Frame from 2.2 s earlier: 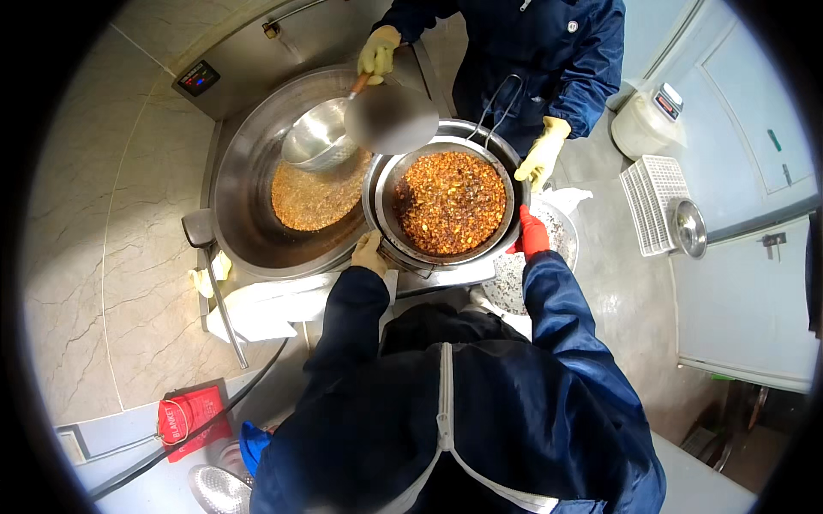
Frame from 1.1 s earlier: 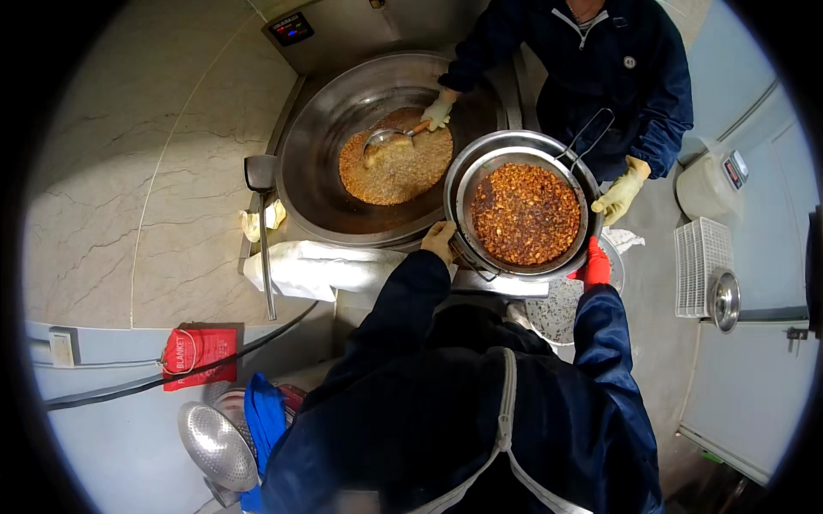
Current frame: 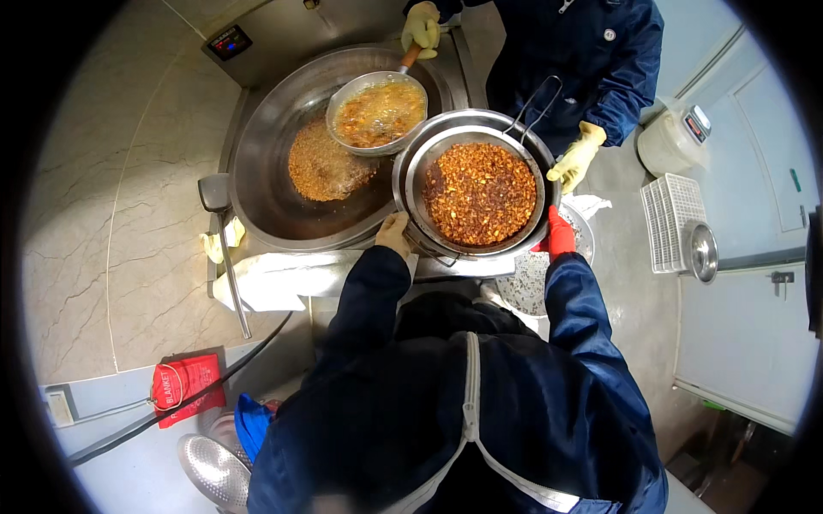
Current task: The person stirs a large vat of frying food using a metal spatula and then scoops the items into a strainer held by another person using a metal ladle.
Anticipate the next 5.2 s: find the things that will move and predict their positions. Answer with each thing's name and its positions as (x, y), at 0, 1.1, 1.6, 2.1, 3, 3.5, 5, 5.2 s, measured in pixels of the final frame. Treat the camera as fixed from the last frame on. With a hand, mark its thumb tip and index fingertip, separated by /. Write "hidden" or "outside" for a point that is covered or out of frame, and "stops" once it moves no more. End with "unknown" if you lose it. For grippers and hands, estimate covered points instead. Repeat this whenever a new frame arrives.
right hand: (553, 207)/(538, 217) (552, 205)/(537, 216) (551, 206)/(536, 216) (551, 208)/(536, 219) (550, 207)/(535, 216) (553, 207)/(539, 216) (561, 187)/(551, 197) (562, 187)/(552, 198)

